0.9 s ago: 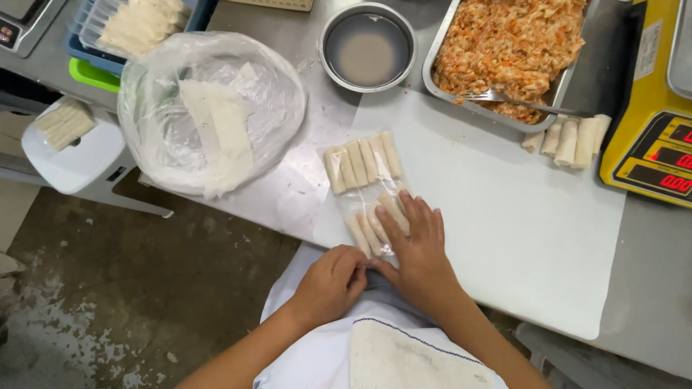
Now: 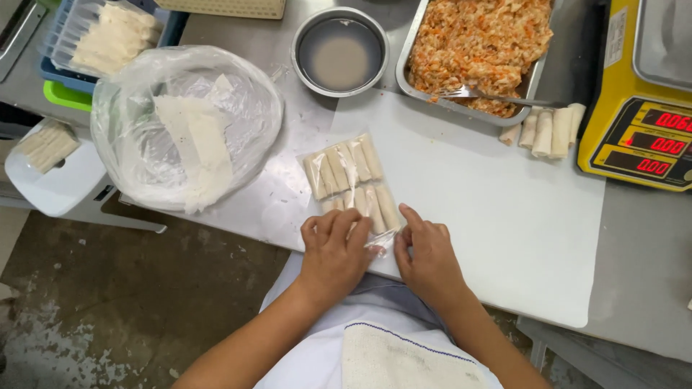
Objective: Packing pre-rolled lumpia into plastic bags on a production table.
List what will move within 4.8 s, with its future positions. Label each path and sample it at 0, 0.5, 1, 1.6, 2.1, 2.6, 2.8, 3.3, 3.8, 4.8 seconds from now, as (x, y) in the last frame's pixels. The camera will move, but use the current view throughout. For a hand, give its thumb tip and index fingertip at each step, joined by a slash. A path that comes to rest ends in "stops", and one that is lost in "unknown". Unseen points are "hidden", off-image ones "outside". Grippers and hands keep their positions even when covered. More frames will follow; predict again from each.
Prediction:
left hand: (378, 238)/(368, 221) (381, 235)/(377, 218) (351, 247)/(363, 238) (341, 267)/(355, 255) (344, 268)/(352, 258) (335, 209)/(333, 205) (334, 219)/(330, 215) (350, 196)/(349, 190) (353, 204)/(351, 198) (396, 268)/(417, 212)
right hand: (401, 239)/(401, 206) (409, 235)/(407, 203) (382, 226)/(382, 192) (360, 236)/(358, 191) (352, 236)/(356, 187) (370, 241)/(384, 200) (362, 235)/(379, 191) (381, 233)/(395, 191) (391, 236)/(402, 196) (408, 234)/(409, 224)

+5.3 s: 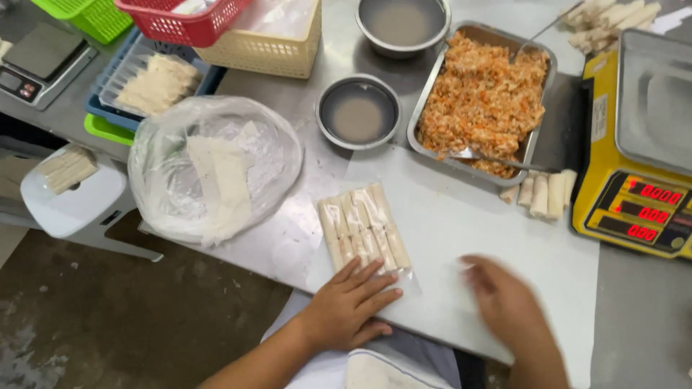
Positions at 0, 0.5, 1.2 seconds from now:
left hand: (393, 331)/(402, 293) (390, 321)/(386, 295) (389, 321)/(382, 296)
right hand: (465, 278)/(458, 264) (378, 274)/(384, 260) (401, 337)/(405, 332)

